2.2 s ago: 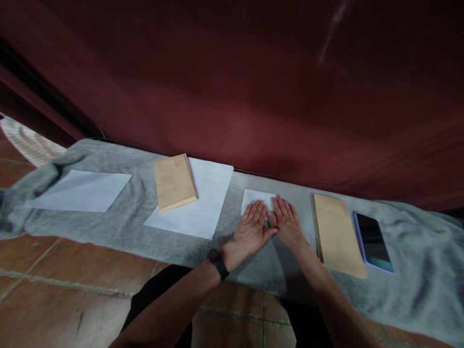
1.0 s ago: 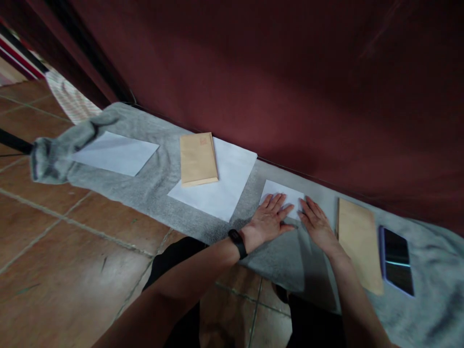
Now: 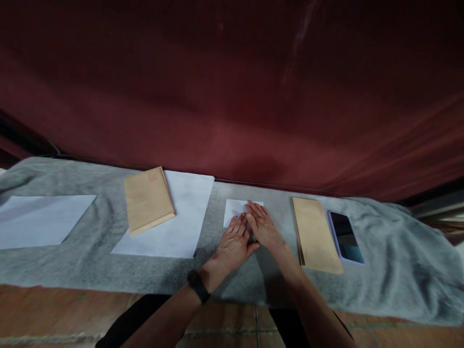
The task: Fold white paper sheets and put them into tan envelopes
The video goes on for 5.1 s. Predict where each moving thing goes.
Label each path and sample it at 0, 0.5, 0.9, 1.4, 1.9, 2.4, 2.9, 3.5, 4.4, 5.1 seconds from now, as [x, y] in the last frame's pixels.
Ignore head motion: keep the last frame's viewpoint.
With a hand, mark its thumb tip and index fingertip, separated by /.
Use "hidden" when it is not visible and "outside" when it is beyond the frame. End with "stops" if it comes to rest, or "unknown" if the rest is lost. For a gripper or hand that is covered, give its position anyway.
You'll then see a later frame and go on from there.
left hand: [258, 245]/[252, 222] [245, 227]/[244, 212] [245, 216]/[241, 201] [244, 213]/[234, 198] [234, 212]/[226, 199] [261, 247]/[259, 227] [264, 258]/[259, 229] [262, 254]/[247, 226] [242, 241]/[240, 218] [247, 226]/[242, 208]
right hand: [248, 216]/[245, 207] [250, 216]/[252, 203] [253, 216]/[257, 202] [255, 217]/[262, 204] [262, 218]/[264, 206] [256, 224]/[251, 212] [256, 224]/[254, 209] [257, 226]/[255, 210] [245, 239]/[246, 219] [251, 238]/[251, 219]

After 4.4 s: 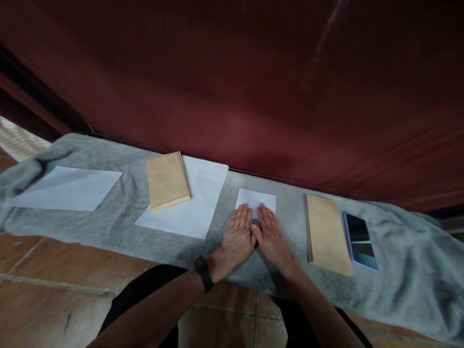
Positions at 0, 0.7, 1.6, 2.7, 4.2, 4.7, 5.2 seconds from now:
left hand: [251, 229]/[252, 208] [257, 216]/[254, 198] [257, 207]/[247, 192] [253, 208]/[248, 193] unknown
right hand: [255, 228]/[257, 209] [260, 228]/[262, 210] [259, 226]/[263, 210] [259, 208]/[265, 196] [268, 221]/[275, 206] [265, 234]/[273, 216] [275, 227]/[273, 214]

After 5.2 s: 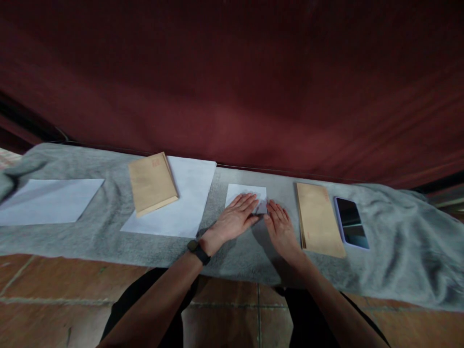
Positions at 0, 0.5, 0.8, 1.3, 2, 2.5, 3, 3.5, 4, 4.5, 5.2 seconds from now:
folded white paper sheet: [246, 199] [246, 199] [246, 199] [246, 199] [246, 199] [246, 199] [245, 201] [260, 186] [250, 202] [245, 203] [246, 204]
left hand: [256, 218]/[258, 203] [259, 237]/[259, 212] [260, 245]/[257, 214] [260, 245]/[253, 212] [250, 227]/[240, 203] [238, 210]/[231, 196] unknown
right hand: [266, 219]/[264, 206] [259, 213]/[257, 199] [259, 215]/[257, 198] [258, 215]/[258, 198] [256, 214]/[258, 197] [256, 211]/[260, 196] [249, 215]/[258, 196] [262, 196]/[253, 195] [268, 200]/[269, 199] [264, 208]/[262, 218] unknown

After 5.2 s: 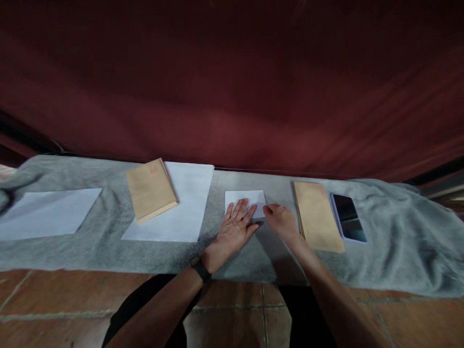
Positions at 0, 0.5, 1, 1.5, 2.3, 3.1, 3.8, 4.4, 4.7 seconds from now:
left hand: [256, 227]/[255, 208] [245, 226]/[248, 208] [237, 219]/[238, 204] [239, 216]/[241, 203] [244, 221]/[235, 201] [243, 209]/[238, 194] [245, 204]/[243, 191] [239, 203]/[233, 189] [237, 203]/[228, 189]

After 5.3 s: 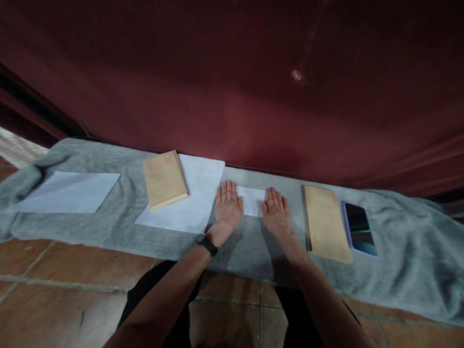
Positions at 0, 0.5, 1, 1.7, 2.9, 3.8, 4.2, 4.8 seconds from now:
left hand: [241, 199]/[235, 185] [266, 227]/[258, 205] [265, 232]/[257, 206] unknown
right hand: [263, 203]/[268, 190] [263, 205]/[268, 192] [264, 205]/[268, 192] [267, 207]/[272, 192] [255, 223]/[259, 204] [258, 220]/[267, 203] [264, 220]/[265, 204] [262, 220]/[265, 204]

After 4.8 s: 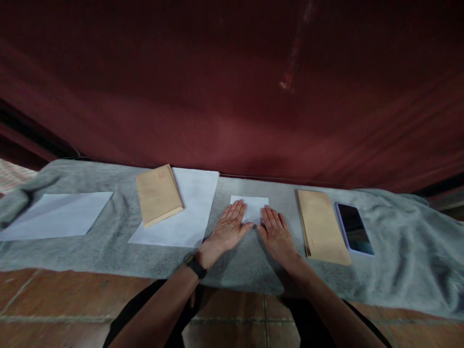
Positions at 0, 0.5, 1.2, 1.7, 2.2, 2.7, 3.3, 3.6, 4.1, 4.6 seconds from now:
left hand: [249, 225]/[245, 207] [249, 215]/[243, 200] [259, 229]/[258, 211] [254, 231]/[253, 215] [250, 224]/[239, 205] [245, 218]/[233, 200] [259, 230]/[257, 212] [259, 229]/[255, 211] [259, 235]/[260, 216] [260, 235]/[260, 216]
right hand: [259, 228]/[261, 211] [260, 227]/[262, 211] [258, 217]/[257, 206] [254, 216]/[255, 203] [258, 216]/[264, 201] [261, 216]/[267, 202] [263, 217]/[268, 202] [264, 217]/[268, 203] stops

